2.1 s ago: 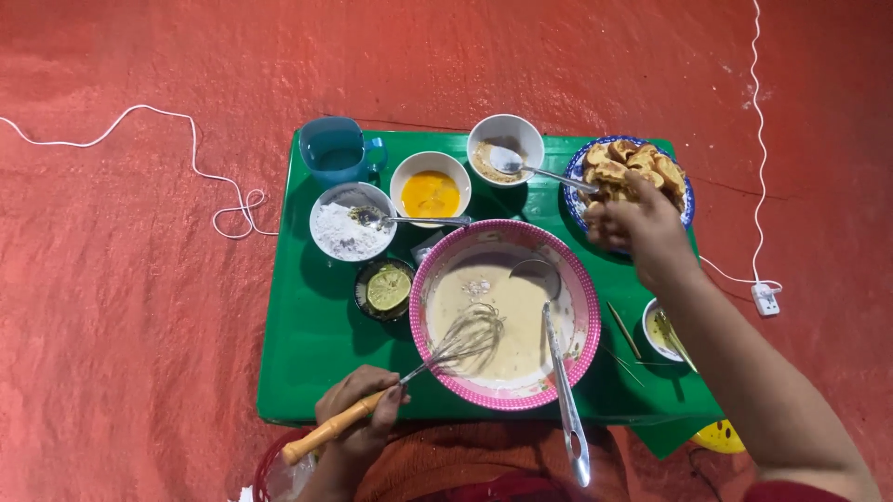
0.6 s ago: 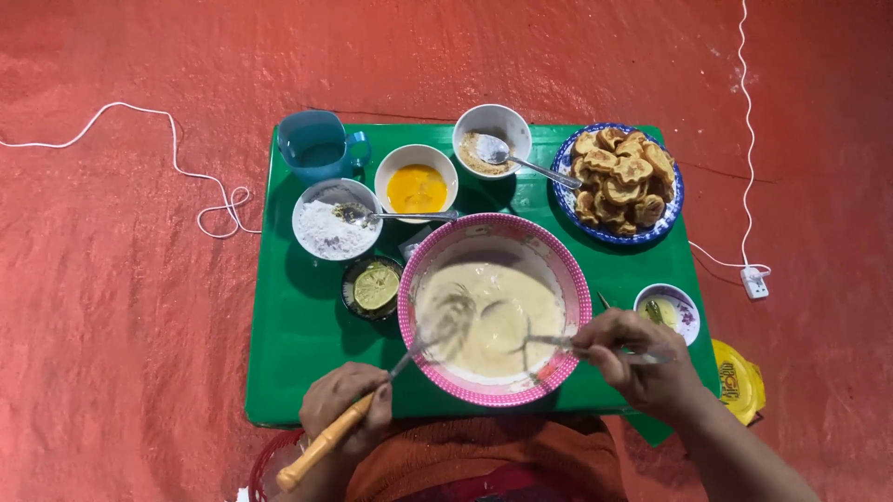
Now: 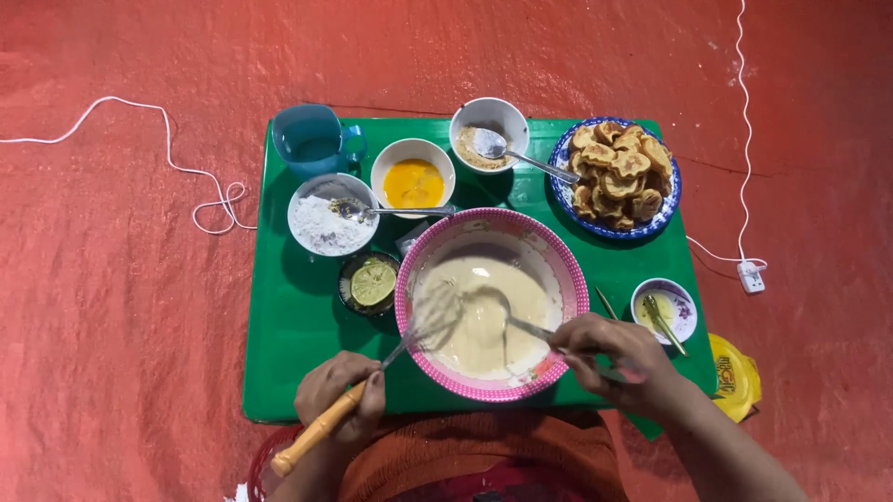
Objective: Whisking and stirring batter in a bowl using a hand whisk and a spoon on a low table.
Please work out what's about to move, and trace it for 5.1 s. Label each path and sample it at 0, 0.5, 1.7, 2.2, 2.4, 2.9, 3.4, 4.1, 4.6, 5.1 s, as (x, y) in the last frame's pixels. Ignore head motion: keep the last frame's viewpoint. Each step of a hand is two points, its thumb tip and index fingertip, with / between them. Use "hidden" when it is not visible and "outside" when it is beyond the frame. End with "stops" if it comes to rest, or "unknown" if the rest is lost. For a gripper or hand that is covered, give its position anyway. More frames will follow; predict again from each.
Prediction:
wire whisk with wooden handle: (389, 358) (393, 365) (409, 378) (423, 376) (429, 382) (431, 381) (420, 387) (392, 367) (395, 375) (394, 375)
long metal ladle: (541, 333) (538, 341) (558, 333) (508, 328) (544, 342) (482, 334) (513, 324) (555, 335) (587, 312) (577, 355)
left hand: (378, 375)/(374, 373) (383, 385)/(375, 379) (405, 391)/(402, 389) (418, 386)/(417, 386) (424, 392)/(424, 388) (423, 394)/(423, 386) (414, 402)/(413, 394) (387, 381)/(380, 374) (389, 388)/(384, 383) (384, 393)/(381, 386)
right hand: (564, 368)/(574, 355) (561, 367)/(569, 362) (558, 352)/(565, 346) (537, 369)/(520, 352) (576, 367)/(555, 358) (487, 395)/(483, 370) (543, 381)/(511, 365) (600, 315)/(579, 299) (628, 367)/(616, 350) (614, 439)/(591, 405)

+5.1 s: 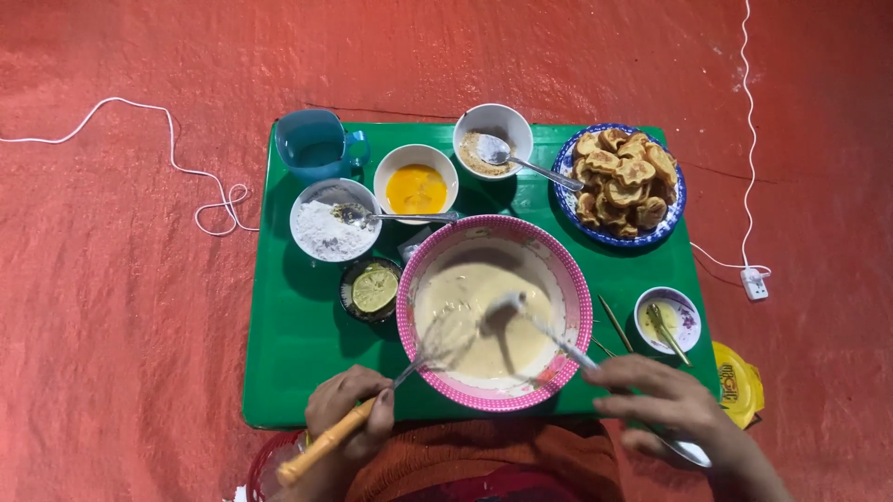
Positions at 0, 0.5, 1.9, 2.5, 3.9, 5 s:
wire whisk with wooden handle: (399, 378) (399, 378) (409, 363) (394, 368) (441, 372) (445, 386)
long metal ladle: (582, 360) (578, 378) (574, 323) (563, 338) (597, 336) (570, 340)
left hand: (389, 396)/(386, 389) (390, 391)/(387, 390) (406, 375)/(401, 368) (386, 381)/(383, 383) (446, 382)/(433, 383) (444, 402)/(436, 399)
right hand: (619, 445)/(596, 410) (629, 435)/(609, 428) (619, 379)/(595, 362) (604, 387)/(583, 373) (638, 376)/(619, 366) (606, 380)/(588, 372)

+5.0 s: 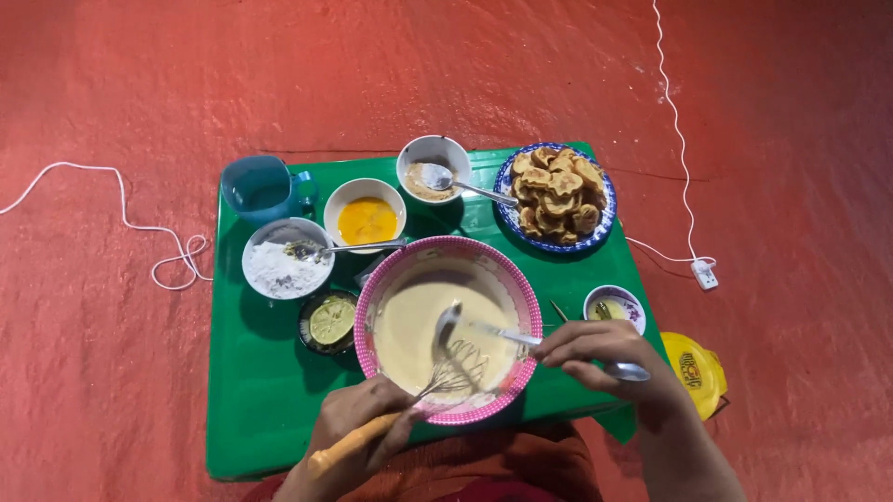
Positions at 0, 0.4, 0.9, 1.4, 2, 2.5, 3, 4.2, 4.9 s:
wire whisk with wooden handle: (414, 399) (413, 397) (481, 380) (496, 376) (544, 338) (557, 348) (567, 350) (552, 336) (568, 369)
long metal ladle: (532, 342) (503, 352) (456, 338) (450, 327) (417, 342) (384, 350) (381, 362) (391, 357) (384, 376)
left hand: (415, 414)/(406, 412) (418, 407)/(411, 410) (473, 372)/(463, 303) (476, 373)/(469, 303) (413, 349)/(407, 341) (385, 378)/(384, 357) (380, 395)/(382, 368) (396, 391)/(397, 365) (378, 405)/(383, 379)
right hand: (568, 376)/(550, 371) (531, 392)/(524, 381) (475, 420)/(471, 346) (485, 381)/(472, 336) (550, 366)/(546, 348) (588, 376)/(571, 366) (606, 387)/(583, 376) (589, 370)/(573, 364) (610, 392)/(591, 386)

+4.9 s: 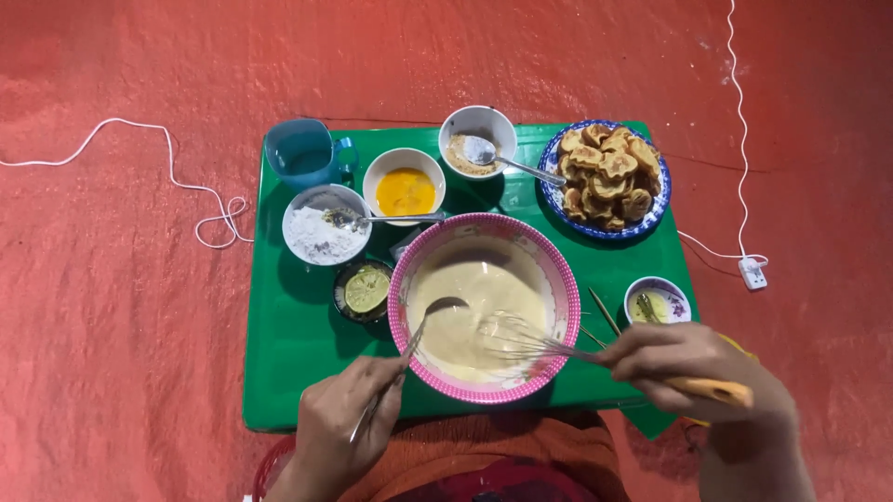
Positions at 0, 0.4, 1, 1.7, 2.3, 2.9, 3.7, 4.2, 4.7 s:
wire whisk with wooden handle: (594, 358) (581, 354) (577, 325) (589, 364) (587, 329) (587, 324) (554, 321) (581, 321) (576, 318)
long metal ladle: (407, 353) (407, 347) (413, 328) (408, 346) (410, 360) (421, 364) (435, 375) (428, 366) (428, 368)
left hand: (400, 381)/(407, 356) (395, 375)/(405, 349) (410, 360)/(411, 334) (399, 380)/(407, 353) (395, 389)/(404, 366) (403, 404)/(419, 375) (415, 412)/(429, 389) (406, 408)/(418, 386) (403, 409)/(411, 392)
right hand: (638, 385)/(618, 377) (621, 387)/(608, 379) (614, 366)/(598, 358) (629, 399)/(615, 391) (620, 361)/(606, 356) (623, 366)/(602, 353) (581, 356)/(570, 348) (605, 352)/(592, 343) (604, 350)/(587, 341)

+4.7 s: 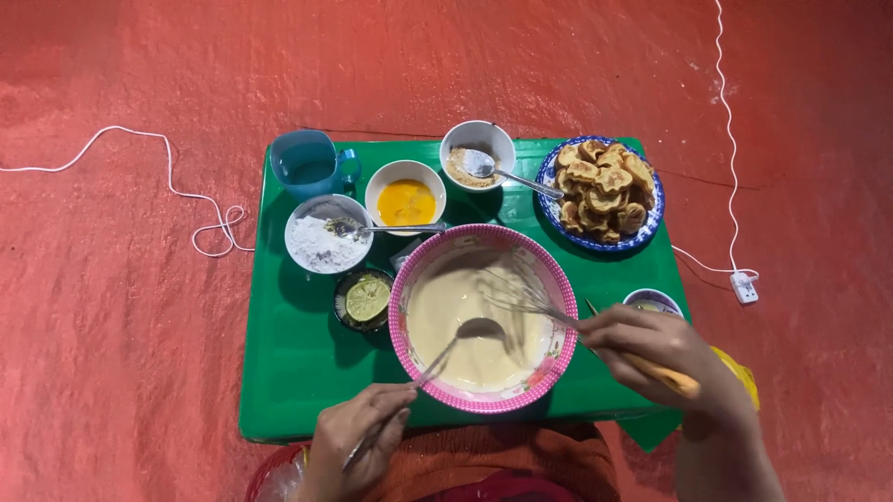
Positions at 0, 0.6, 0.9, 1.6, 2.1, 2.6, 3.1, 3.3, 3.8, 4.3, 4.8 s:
wire whisk with wooden handle: (576, 325) (532, 346) (554, 326) (527, 350) (588, 360) (588, 345) (586, 384) (585, 340) (564, 318) (574, 328) (585, 358)
long metal ladle: (428, 374) (450, 378) (427, 371) (450, 381) (406, 353) (407, 361) (392, 352) (400, 360) (420, 377) (411, 367) (402, 371)
left hand: (403, 415)/(412, 398) (425, 423)/(437, 404) (403, 417)/(412, 404) (429, 422)/(440, 405) (395, 399)/(396, 381) (392, 405)/(394, 386) (380, 396)/(381, 373) (389, 403)/(392, 381) (403, 416)/(409, 398) (394, 412)/(398, 389) (378, 409)/(386, 389)
right hand: (603, 357)/(588, 348) (570, 377)/(554, 368) (579, 361)/(566, 350) (551, 384)/(543, 377) (627, 396)/(616, 388) (626, 384)/(611, 372) (625, 420)/(613, 411) (624, 376)/(606, 369) (594, 354)/(580, 343) (603, 359)/(590, 352) (623, 396)/(611, 388)

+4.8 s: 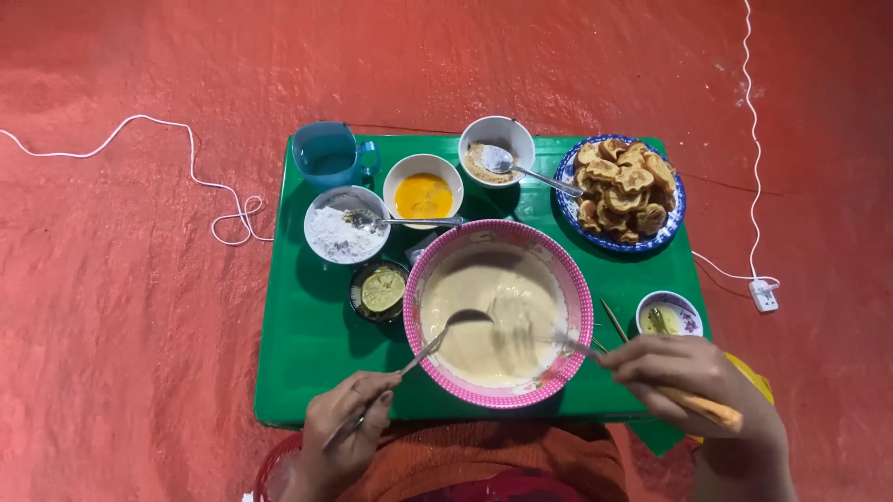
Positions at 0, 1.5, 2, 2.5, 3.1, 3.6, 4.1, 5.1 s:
wire whisk with wooden handle: (597, 356) (576, 317) (588, 317) (590, 314) (568, 330) (562, 340) (551, 347) (546, 351)
long metal ladle: (414, 363) (440, 370) (440, 369) (425, 365) (432, 366) (436, 369) (452, 372) (466, 379)
left hand: (389, 399)/(398, 380) (422, 407)/(430, 392) (420, 408)/(428, 390) (402, 405)/(409, 390) (409, 409)/(416, 393) (411, 409)/(420, 394) (426, 416)/(437, 400) (444, 425)/(453, 407)
right hand: (636, 394)/(624, 386) (608, 354)/(593, 344) (613, 353)/(601, 343) (619, 352)/(605, 339) (585, 363)/(571, 335) (579, 373)/(567, 351) (570, 376)/(561, 360) (569, 378)/(557, 361)

